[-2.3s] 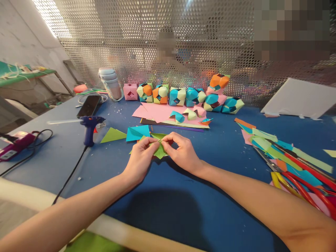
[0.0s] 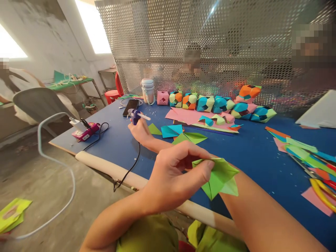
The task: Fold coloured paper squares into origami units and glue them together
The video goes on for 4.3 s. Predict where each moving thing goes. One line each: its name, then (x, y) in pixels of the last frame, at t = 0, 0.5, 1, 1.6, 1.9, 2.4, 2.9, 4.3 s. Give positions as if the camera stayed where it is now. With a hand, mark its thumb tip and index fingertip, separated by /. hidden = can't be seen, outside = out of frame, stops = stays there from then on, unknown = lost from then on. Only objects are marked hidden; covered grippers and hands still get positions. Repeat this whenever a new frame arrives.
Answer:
green folded paper unit: (218, 176) (177, 135) (206, 144) (206, 147) (205, 149) (207, 153) stops
purple hot glue gun: (135, 116) (217, 139) (248, 155) (236, 155) (232, 159) (236, 165) stops
left hand: (214, 163)/(214, 167) (177, 129)/(175, 131) (207, 139)/(205, 141) (206, 142)/(205, 143) (203, 144)/(201, 146) (207, 148)/(205, 149) (208, 147)/(204, 149) (209, 148)/(205, 151)
right hand: (130, 124)/(132, 115) (207, 151)/(200, 146) (234, 164)/(225, 162) (228, 165)/(225, 167) (225, 170)/(224, 170) (229, 176)/(226, 172) (231, 176)/(228, 171) (231, 177)/(227, 169)

